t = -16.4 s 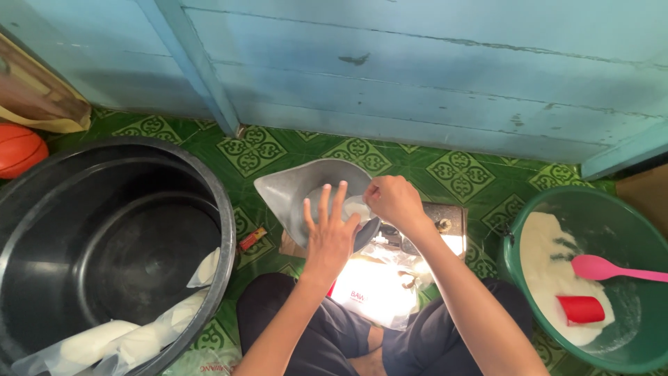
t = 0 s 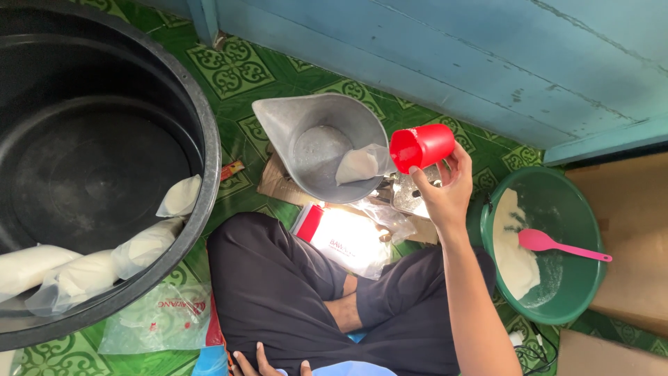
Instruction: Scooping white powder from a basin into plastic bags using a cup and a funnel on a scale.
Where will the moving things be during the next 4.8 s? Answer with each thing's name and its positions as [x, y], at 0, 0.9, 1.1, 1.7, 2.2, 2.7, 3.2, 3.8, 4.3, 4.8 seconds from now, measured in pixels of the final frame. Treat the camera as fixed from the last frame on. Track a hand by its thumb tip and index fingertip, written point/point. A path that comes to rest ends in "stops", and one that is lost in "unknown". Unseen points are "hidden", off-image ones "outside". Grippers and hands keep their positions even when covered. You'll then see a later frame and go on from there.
right hand: [412, 167]/[448, 140] [414, 169]/[451, 140] [414, 169]/[450, 140] [412, 169]/[450, 139] [403, 174]/[445, 141] [393, 174]/[436, 139] [399, 172]/[441, 141] stops

